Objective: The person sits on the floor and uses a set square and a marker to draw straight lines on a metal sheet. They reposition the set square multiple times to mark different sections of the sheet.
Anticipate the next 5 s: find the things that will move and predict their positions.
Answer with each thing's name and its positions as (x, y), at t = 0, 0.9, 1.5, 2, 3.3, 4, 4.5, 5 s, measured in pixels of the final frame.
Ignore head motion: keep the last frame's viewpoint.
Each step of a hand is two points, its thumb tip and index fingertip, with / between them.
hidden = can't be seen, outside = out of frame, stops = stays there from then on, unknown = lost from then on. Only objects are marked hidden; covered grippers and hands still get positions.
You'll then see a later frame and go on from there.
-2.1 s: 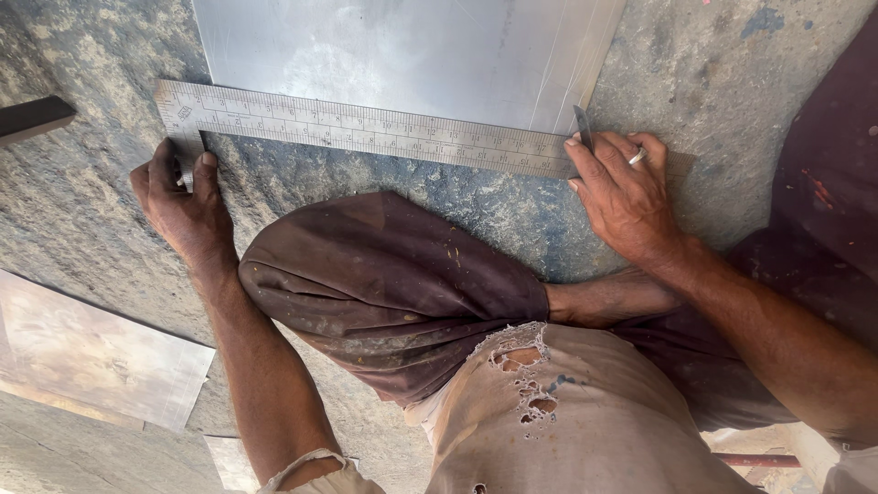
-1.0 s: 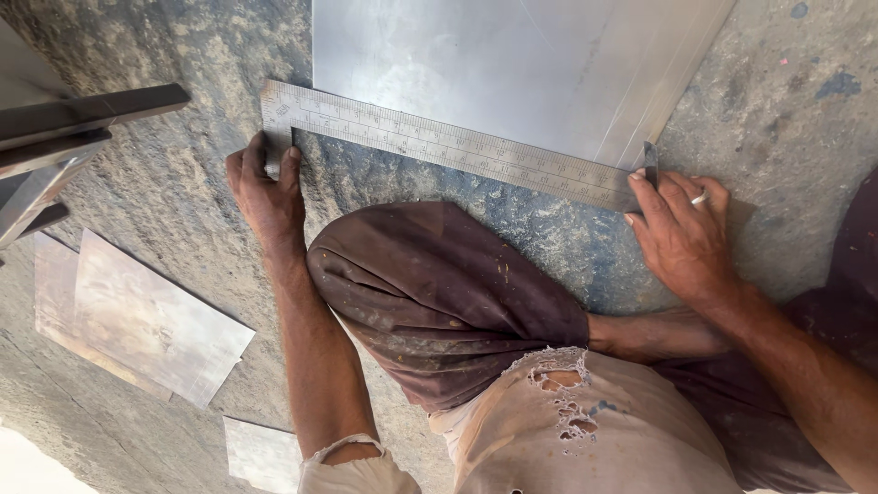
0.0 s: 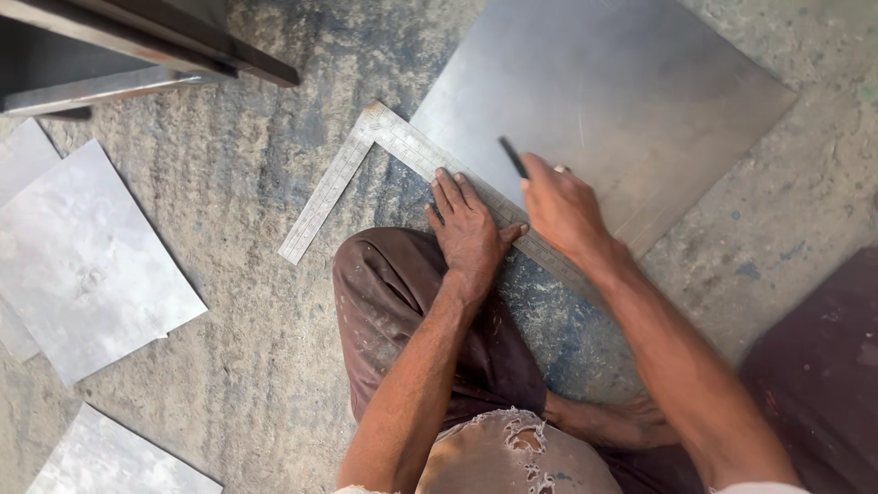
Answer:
steel L-shaped set square: (497, 211) (496, 219) (498, 224) (483, 218) (463, 224) (463, 224) stops
flat black scribing marker: (513, 158) (585, 241) (630, 294) (619, 289) (598, 292) stops
left hand: (526, 231)/(456, 179) (526, 227)/(470, 175) (508, 231)/(441, 178) (346, 168)/(326, 141) (347, 182)/(325, 154) stops
right hand: (527, 182)/(525, 163) (459, 164)/(437, 130) (661, 334)/(647, 296) (625, 325)/(621, 301) (580, 339)/(595, 306) stops

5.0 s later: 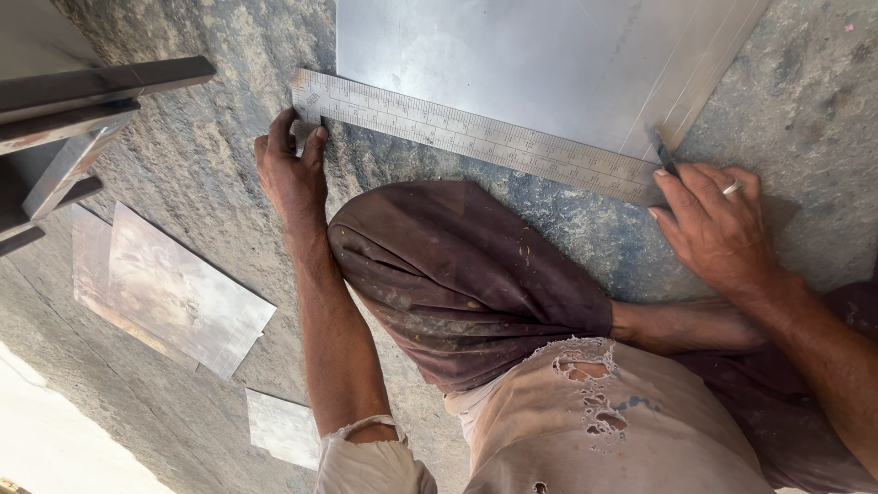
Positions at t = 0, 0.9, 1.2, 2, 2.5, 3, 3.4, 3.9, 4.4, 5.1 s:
steel L-shaped set square: (457, 130) (467, 139) (466, 138) (469, 135) (467, 130) (513, 133) (497, 118) (498, 120) (505, 133) (516, 135)
flat black scribing marker: (663, 152) (658, 160) (653, 156) (659, 155) (664, 147) outside (480, 34) hidden hidden (709, 131)
left hand: (326, 134)/(293, 115) (322, 137)/(290, 114) (321, 140)/(289, 116) (329, 133)/(293, 113) (337, 130)/(284, 107) (510, 129)/(407, 98) (523, 124)/(422, 88) (522, 121)/(428, 76) (522, 124)/(422, 88) (512, 130)/(426, 81)
right hand: (654, 218)/(661, 176) (649, 219)/(657, 178) (645, 220)/(652, 180) (651, 217)/(656, 176) (657, 210)/(664, 168) outside (504, 60)/(496, 41) (410, 71)/(368, 38) (485, 85)/(435, 66) (731, 164)/(728, 131)

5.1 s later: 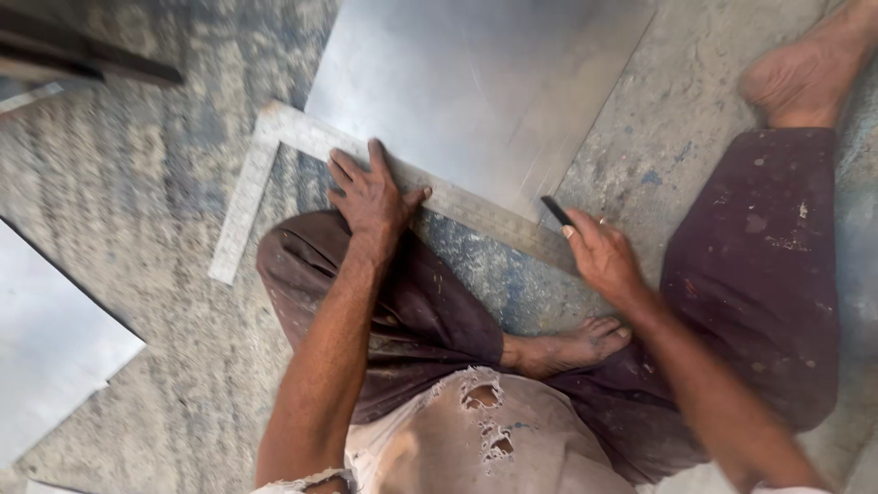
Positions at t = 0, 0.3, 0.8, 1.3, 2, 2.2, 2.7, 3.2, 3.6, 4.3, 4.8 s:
steel L-shaped set square: (432, 193) (429, 213) (421, 229) stops
flat black scribing marker: (557, 211) (536, 239) (550, 167) (529, 97) (511, 110) (532, 81) (525, 64) (525, 65) (525, 66) (548, 145) (512, 181)
large square metal sheet: (473, 82) (473, 82) (474, 56) (499, 77) (491, 59) (492, 60) (492, 59) (497, 61) (494, 65) (497, 77) (494, 75)
left hand: (428, 192)/(365, 144) (420, 203)/(374, 164) (371, 103)/(319, 63) (416, 121)/(370, 71) (429, 132)/(388, 71) (429, 132)/(387, 71) (431, 135)/(387, 73) (445, 144)/(388, 75) stops
right hand: (571, 233)/(567, 213) (551, 252)/(552, 243) (545, 188)/(561, 159) (530, 122)/(545, 78) (514, 130)/(525, 90) (528, 111)/(540, 69) (532, 92)/(538, 47) (532, 94)/(538, 49) (534, 97)/(539, 53) (544, 168)/(563, 135) (507, 199)/(524, 167)

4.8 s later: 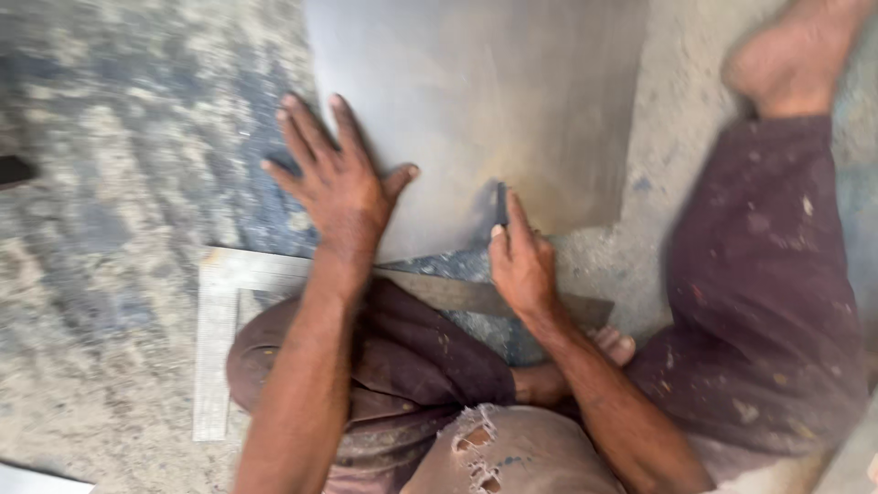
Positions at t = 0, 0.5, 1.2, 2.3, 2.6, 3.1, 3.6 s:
flat black scribing marker: (501, 204) (409, 50) (424, 70) (412, 40) (410, 53) (605, 135) (603, 181)
large square metal sheet: (480, 103) (487, 79) (489, 77) (483, 70) (484, 71) (491, 87) (490, 91)
left hand: (415, 172)/(330, 99) (423, 160)/(346, 96) (423, 163)/(345, 96) (426, 166)/(345, 102) (426, 164)/(345, 100) (401, 170)/(332, 124) (382, 143)/(321, 123)
right hand: (498, 226)/(512, 187) (426, 85)/(414, 23) (440, 91)/(427, 47) (419, 55)/(420, 22) (422, 66)/(419, 34) (594, 143)/(594, 131) (605, 184)/(608, 168)

